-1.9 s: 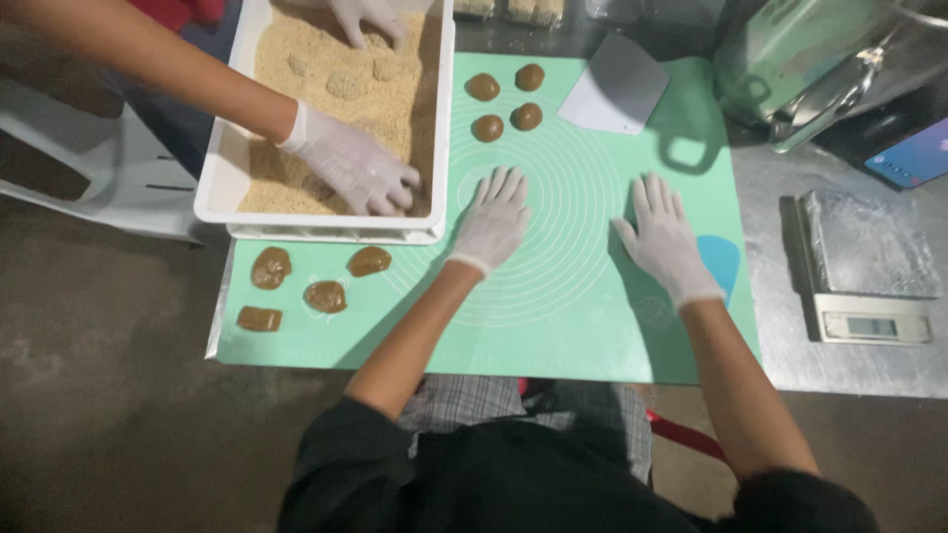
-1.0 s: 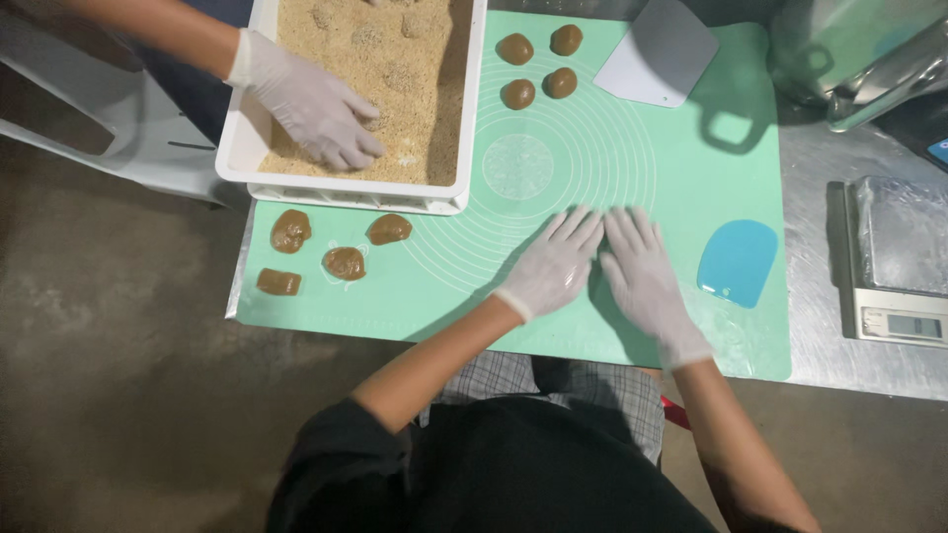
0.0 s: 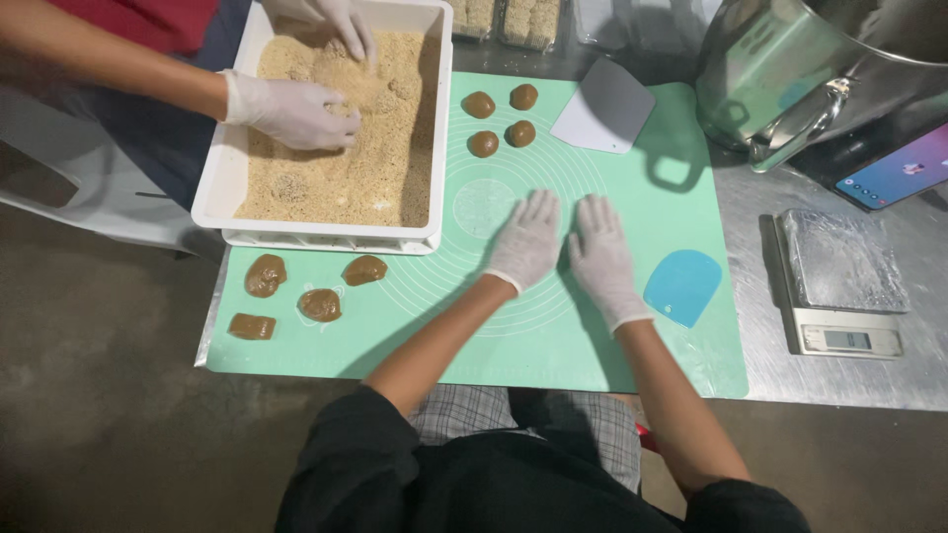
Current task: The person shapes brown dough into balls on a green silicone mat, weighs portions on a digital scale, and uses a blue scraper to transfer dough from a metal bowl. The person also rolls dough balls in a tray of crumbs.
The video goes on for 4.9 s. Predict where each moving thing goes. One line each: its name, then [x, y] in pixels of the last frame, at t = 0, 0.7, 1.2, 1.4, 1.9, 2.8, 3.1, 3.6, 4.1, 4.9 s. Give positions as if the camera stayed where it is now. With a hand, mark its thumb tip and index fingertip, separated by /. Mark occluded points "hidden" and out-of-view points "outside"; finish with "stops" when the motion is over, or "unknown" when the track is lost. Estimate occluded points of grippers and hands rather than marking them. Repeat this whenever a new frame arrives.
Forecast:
brown dough piece: [320, 305] [320, 305] [320, 305] [320, 305] [320, 305] [320, 305] [320, 305] [320, 305] [303, 305] [388, 328]
brown dough piece: [364, 269] [364, 269] [364, 269] [364, 269] [364, 269] [364, 269] [364, 269] [364, 269] [364, 269] [425, 307]
left hand: [547, 232]/[549, 192] [564, 236]/[567, 198] [533, 218]/[538, 183] [549, 254]/[552, 219] [557, 232]/[558, 199] [463, 322]/[482, 292] [552, 150]/[567, 131] [564, 109]/[563, 86] [317, 319]/[313, 300] [400, 338]/[389, 306]
right hand: [573, 236]/[585, 197] [566, 231]/[572, 195] [594, 226]/[600, 194] [566, 247]/[564, 216] [568, 234]/[566, 202] [618, 333]/[610, 307] [619, 331]/[612, 307] [621, 293]/[614, 274] [535, 148]/[535, 122] [449, 307]/[444, 297]

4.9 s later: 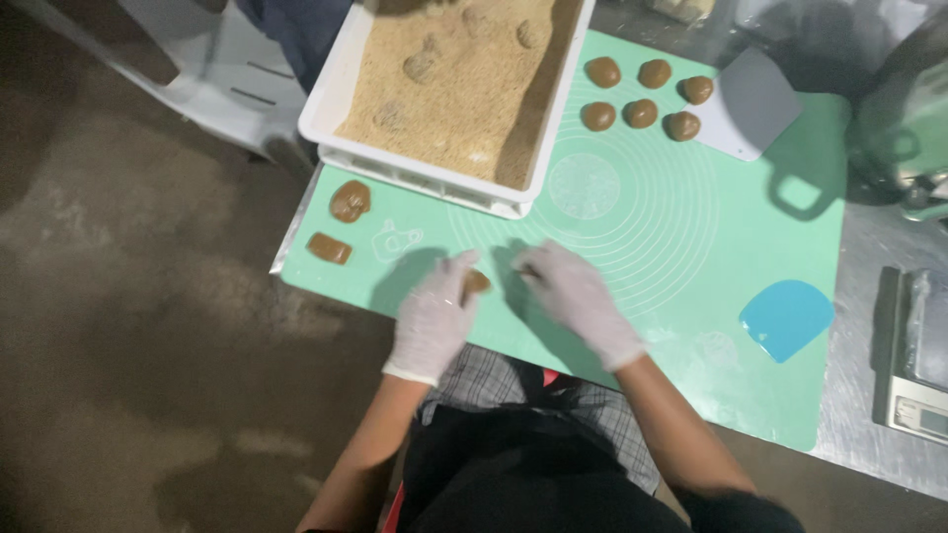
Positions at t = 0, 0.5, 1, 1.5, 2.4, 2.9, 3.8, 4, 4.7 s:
left hand: [471, 295]/[466, 261] [601, 269]/[621, 236] [590, 256]/[592, 213] [581, 264]/[580, 219] [616, 286]/[634, 251] [638, 268]/[656, 236] [579, 232]/[602, 200] [646, 249]/[663, 216] [610, 286]/[626, 251]
right hand: [528, 276]/[524, 264] [679, 278]/[690, 255] [691, 306]/[703, 269] [680, 329]/[697, 288] [652, 290]/[661, 255] [657, 262]/[672, 225] [697, 277]/[721, 246] [664, 247]/[682, 213] [659, 306]/[664, 266]

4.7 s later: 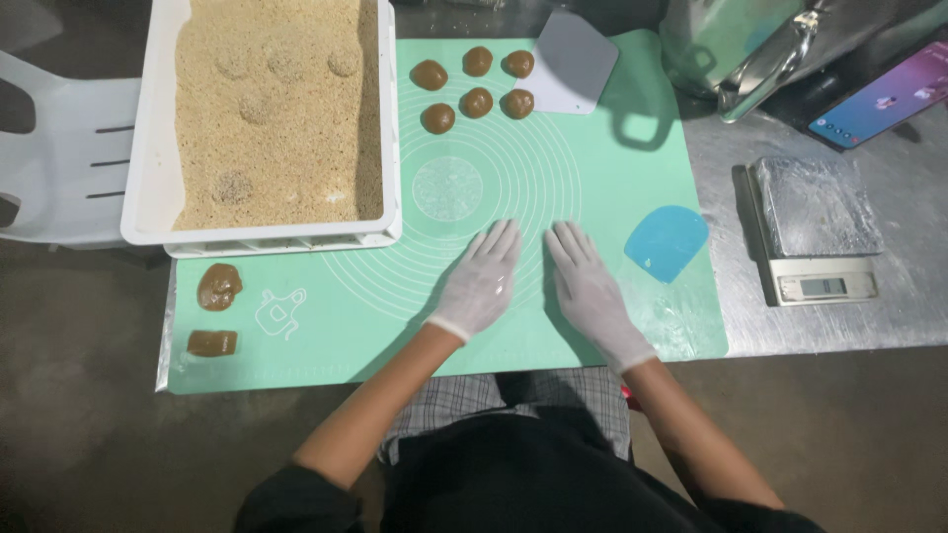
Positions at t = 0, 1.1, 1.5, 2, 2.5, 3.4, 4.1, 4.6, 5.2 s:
left hand: [511, 268]/[515, 230] [523, 242]/[526, 203] [483, 218]/[462, 178] [489, 255]/[479, 214] [522, 261]/[523, 221] [485, 219]/[477, 181] [525, 192]/[524, 154] [510, 186]/[507, 149] [475, 206]/[470, 170]
right hand: [561, 271]/[553, 233] [540, 241]/[543, 204] [592, 228]/[607, 187] [584, 257]/[592, 217] [554, 261]/[553, 220] [586, 231]/[590, 192] [554, 206]/[555, 167] [565, 212]/[573, 173] [526, 216]/[527, 181]

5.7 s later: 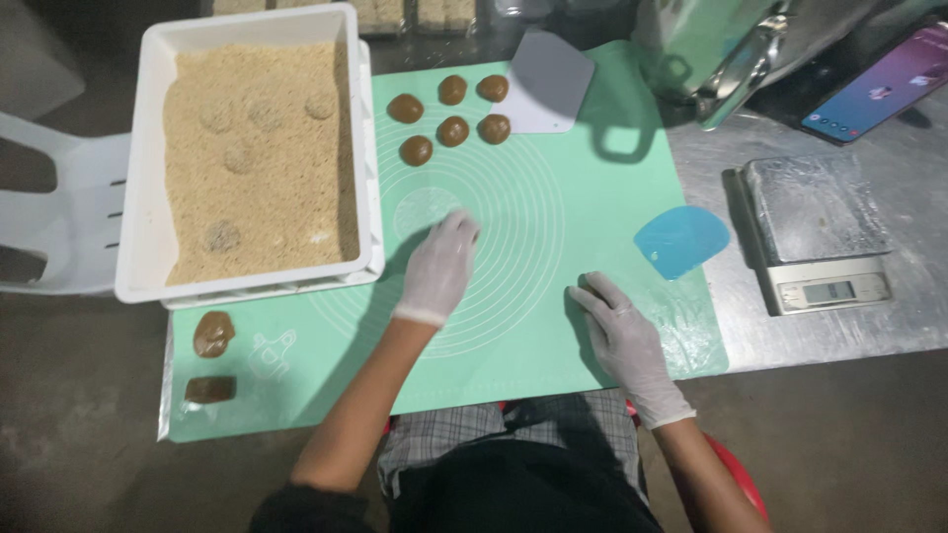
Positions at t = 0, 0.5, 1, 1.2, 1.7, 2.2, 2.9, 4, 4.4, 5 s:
brown dough piece: hidden hidden [556, 152] [523, 117] [515, 134] stops
brown dough piece: [210, 389] [210, 389] [210, 389] [210, 389] [200, 382] [316, 366] hidden hidden hidden hidden
brown dough piece: [213, 335] [213, 335] [213, 335] [213, 335] [213, 335] [354, 314] hidden hidden hidden hidden
left hand: [473, 242]/[472, 235] [545, 50]/[534, 24] [178, 375]/[191, 356] [153, 450]/[157, 438] [221, 386]/[152, 360] [323, 380]/[314, 350] [483, 286]/[477, 255] [506, 294]/[500, 254] [474, 272]/[461, 229] [512, 287]/[501, 244]
right hand: [588, 317]/[576, 291] [594, 307]/[577, 277] [556, 160]/[552, 123] [538, 105]/[539, 79] [288, 331]/[255, 331] [362, 325]/[348, 307] [543, 268]/[549, 233] [527, 287]/[522, 249] [557, 275]/[557, 227] [521, 277]/[515, 238]

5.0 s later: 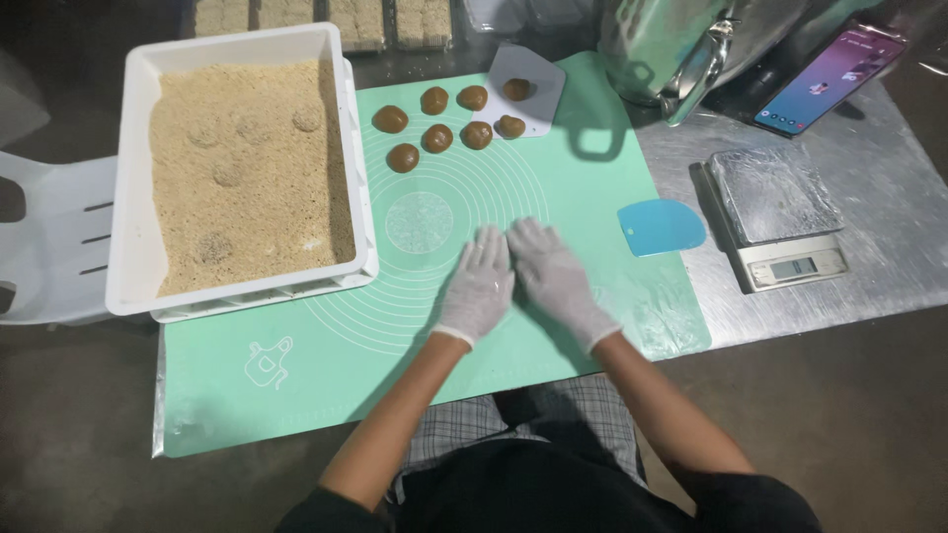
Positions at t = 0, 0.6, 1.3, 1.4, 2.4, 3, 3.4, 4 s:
left hand: [514, 272]/[500, 232] [500, 306]/[499, 265] [459, 314]/[450, 270] [461, 298]/[450, 255] [470, 276]/[457, 232] [475, 282]/[464, 237] [476, 282]/[466, 239] [481, 308]/[473, 266]
right hand: [522, 262]/[513, 226] [526, 305]/[517, 265] [566, 280]/[566, 237] [550, 236]/[558, 193] [534, 309]/[535, 260] [545, 290]/[546, 251] [486, 263]/[485, 218] [479, 273]/[469, 239]

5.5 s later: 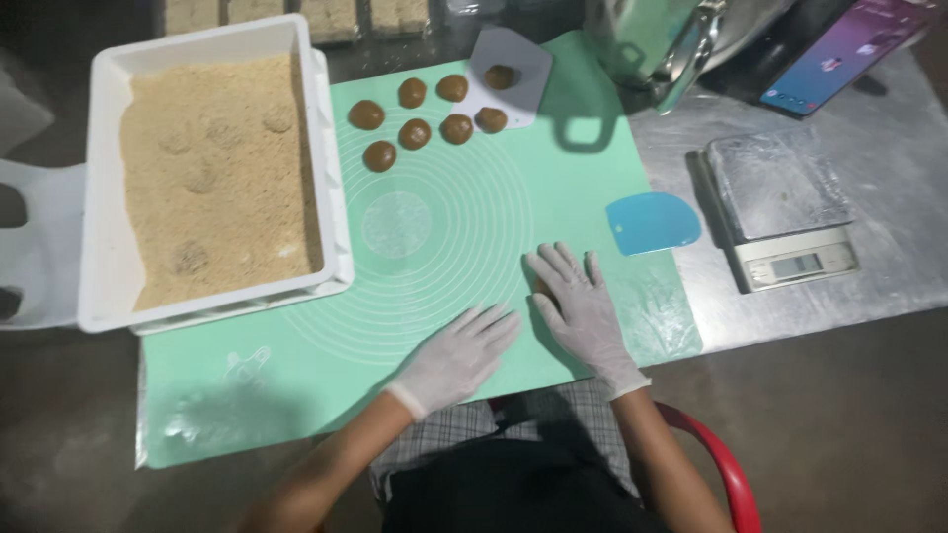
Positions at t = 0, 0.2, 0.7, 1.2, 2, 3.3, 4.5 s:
brown dough piece: [542, 289] [543, 290] [539, 295] [538, 294] hidden [535, 128] [535, 128]
blue plastic scraper: [652, 222] [652, 222] [652, 222] [652, 222] [652, 222] [652, 222] [497, 244]
left hand: [498, 364]/[513, 317] [420, 301]/[425, 286] [476, 263]/[474, 215] [488, 269]/[490, 228] [553, 78]/[542, 68] [451, 232]/[454, 227] [499, 249]/[469, 198]
right hand: [537, 299]/[533, 255] [537, 300]/[535, 257] [537, 304]/[532, 262] [535, 302]/[530, 262] [547, 296]/[538, 266] [550, 114]/[551, 93] [505, 230]/[510, 191]

